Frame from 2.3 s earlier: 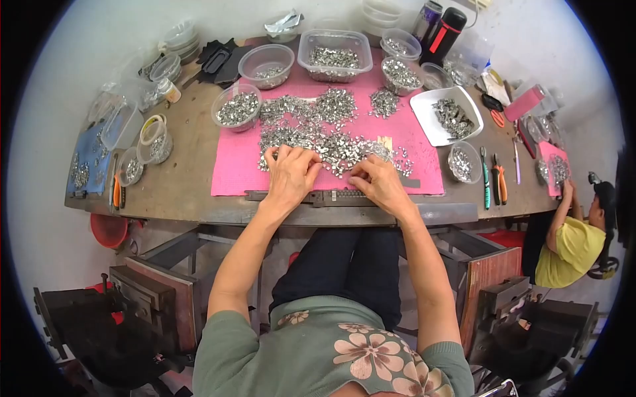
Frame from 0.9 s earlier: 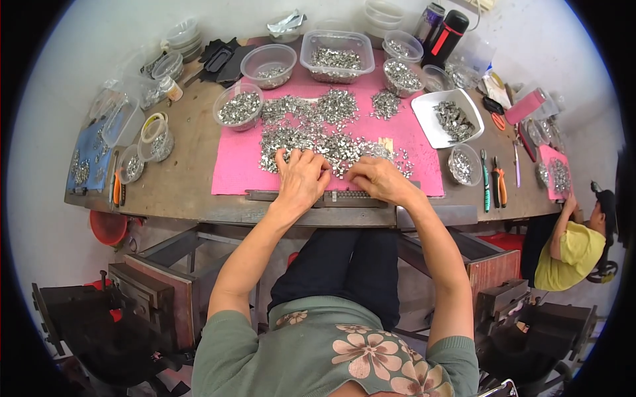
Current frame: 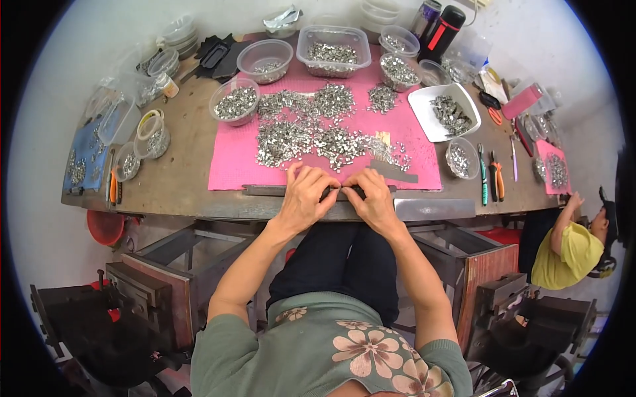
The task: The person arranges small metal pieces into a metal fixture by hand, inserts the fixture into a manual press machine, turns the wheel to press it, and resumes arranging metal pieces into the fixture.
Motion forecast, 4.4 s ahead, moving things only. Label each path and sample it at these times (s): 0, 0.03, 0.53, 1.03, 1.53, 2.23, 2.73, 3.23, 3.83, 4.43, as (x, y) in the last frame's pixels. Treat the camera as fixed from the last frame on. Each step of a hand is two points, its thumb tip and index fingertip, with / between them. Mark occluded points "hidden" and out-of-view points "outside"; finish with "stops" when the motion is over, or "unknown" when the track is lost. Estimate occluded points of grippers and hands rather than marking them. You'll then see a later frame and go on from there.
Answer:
left hand: (333, 192)/(333, 185) (333, 191)/(333, 185) (339, 190)/(336, 181) (327, 176)/(326, 171) (328, 171)/(330, 169) (333, 177)/(333, 172) (341, 186)/(338, 179) (329, 170)/(325, 166) (328, 173)/(326, 167) (349, 190)/(347, 183)
right hand: (346, 188)/(349, 185) (346, 189)/(349, 184) (349, 177)/(347, 172) (350, 181)/(342, 179) (352, 173)/(349, 169) (353, 176)/(355, 175) (354, 183)/(354, 179) (355, 173)/(354, 170) (343, 171)/(346, 167) (360, 187)/(360, 184)

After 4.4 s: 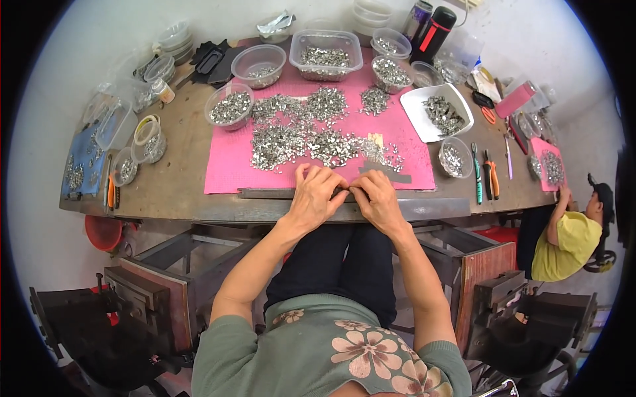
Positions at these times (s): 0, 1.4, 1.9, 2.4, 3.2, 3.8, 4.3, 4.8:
long dark metal bar: (266, 194) (266, 194) (266, 194) (266, 194) (266, 194) (266, 194) (266, 194) (285, 194)
left hand: (343, 192)/(341, 185) (322, 164)/(319, 162) (322, 165)/(321, 160) (326, 167)/(322, 163) (339, 187)/(338, 182) (341, 188)/(340, 182) (342, 189)/(339, 178) (260, 200)/(252, 185)
right hand: (354, 188)/(354, 185) (358, 187)/(359, 184) (358, 185)/(358, 181) (355, 169)/(357, 167) (366, 167)/(364, 162) (366, 170)/(367, 167) (368, 189)/(368, 184) (369, 186)/(372, 182)

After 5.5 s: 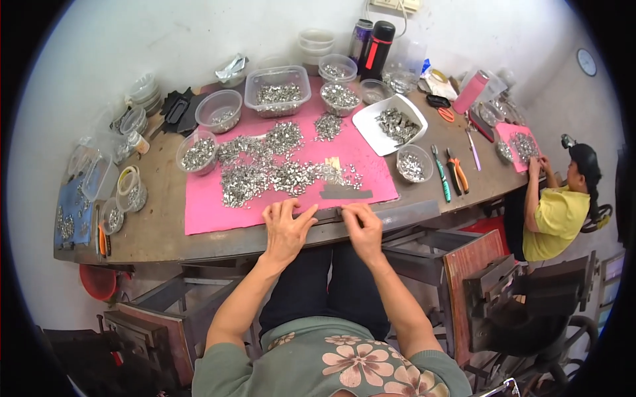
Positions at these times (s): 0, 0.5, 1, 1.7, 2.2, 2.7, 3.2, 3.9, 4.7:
slotted metal fixture: (326, 215) (317, 221) (312, 223) (308, 221) (308, 221) (308, 221) (318, 221) (320, 223) (324, 221)
left hand: (313, 222)/(314, 206) (312, 230)/(314, 209) (314, 224)/(314, 205) (314, 172)/(314, 168) (312, 200)/(309, 198) (312, 201)/(311, 198) (316, 216)/(317, 214) (320, 220)/(320, 216) (320, 223)/(320, 218)
right hand: (349, 213)/(349, 207) (342, 194)/(339, 190) (320, 142)/(321, 139) (336, 198)/(337, 196) (339, 208)/(340, 205) (333, 219)/(333, 215) (344, 214)/(340, 209) stops

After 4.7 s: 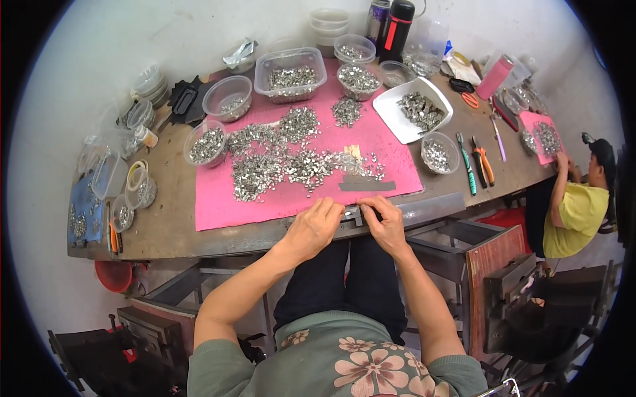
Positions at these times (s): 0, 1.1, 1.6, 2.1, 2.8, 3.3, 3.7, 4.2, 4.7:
slotted metal fixture: (343, 215) (323, 221) (323, 221) (323, 221) (323, 221) (334, 218) (336, 217) (329, 222) (329, 222)
flat gray strip: (367, 185) (367, 185) (367, 185) (367, 185) (367, 185) (367, 185) (367, 185) (363, 187) (351, 186)
left hand: (338, 217)/(338, 212) (312, 141)/(312, 138) (310, 135)/(307, 135) (300, 202)/(299, 201) (305, 203)/(304, 200) (331, 215)/(329, 212) (333, 216)/(331, 213) (335, 196)/(339, 182) (335, 184)/(355, 162)
right hand: (364, 205)/(361, 201) (319, 138)/(323, 134) (320, 137)/(325, 134) (323, 137)/(329, 134) (345, 213)/(346, 211) (357, 211)/(354, 205) (357, 210)/(354, 204) (359, 207)/(358, 191) (360, 194)/(355, 181)

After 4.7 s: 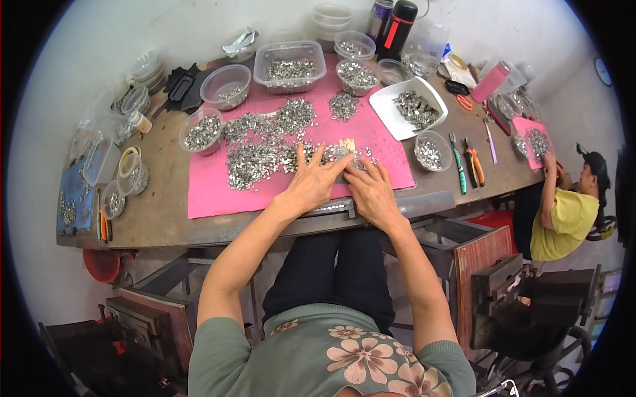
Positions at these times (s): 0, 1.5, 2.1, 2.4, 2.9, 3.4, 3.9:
flat gray strip: (346, 177) (360, 178) stops
left hand: (329, 175)/(350, 154) (336, 166)/(334, 162) (326, 204)/(324, 202) (328, 205)/(325, 203) (329, 207)/(327, 203) (328, 213)/(328, 201) (326, 215)/(326, 201)
right hand: (354, 186)/(349, 173) (346, 171)/(348, 168) (353, 182)/(355, 180) (352, 197)/(353, 194) (343, 202)/(343, 200) (341, 205)/(342, 201) (340, 169)/(341, 166)

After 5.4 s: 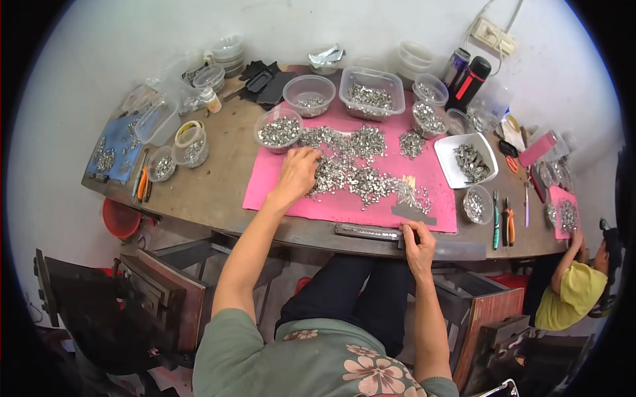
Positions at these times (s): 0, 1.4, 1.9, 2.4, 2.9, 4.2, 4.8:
left hand: (313, 164)/(320, 153) (336, 202)/(340, 197) (323, 206)/(328, 200) (324, 209)/(324, 205) (354, 229)/(355, 224) (360, 232)/(358, 228) (334, 198)/(334, 195)
right hand: (406, 225)/(404, 224) (360, 207)/(362, 202) (375, 212)/(378, 210) (381, 218)/(382, 216) (368, 231)/(369, 227) (371, 207)/(373, 207) (379, 216)/(382, 214)

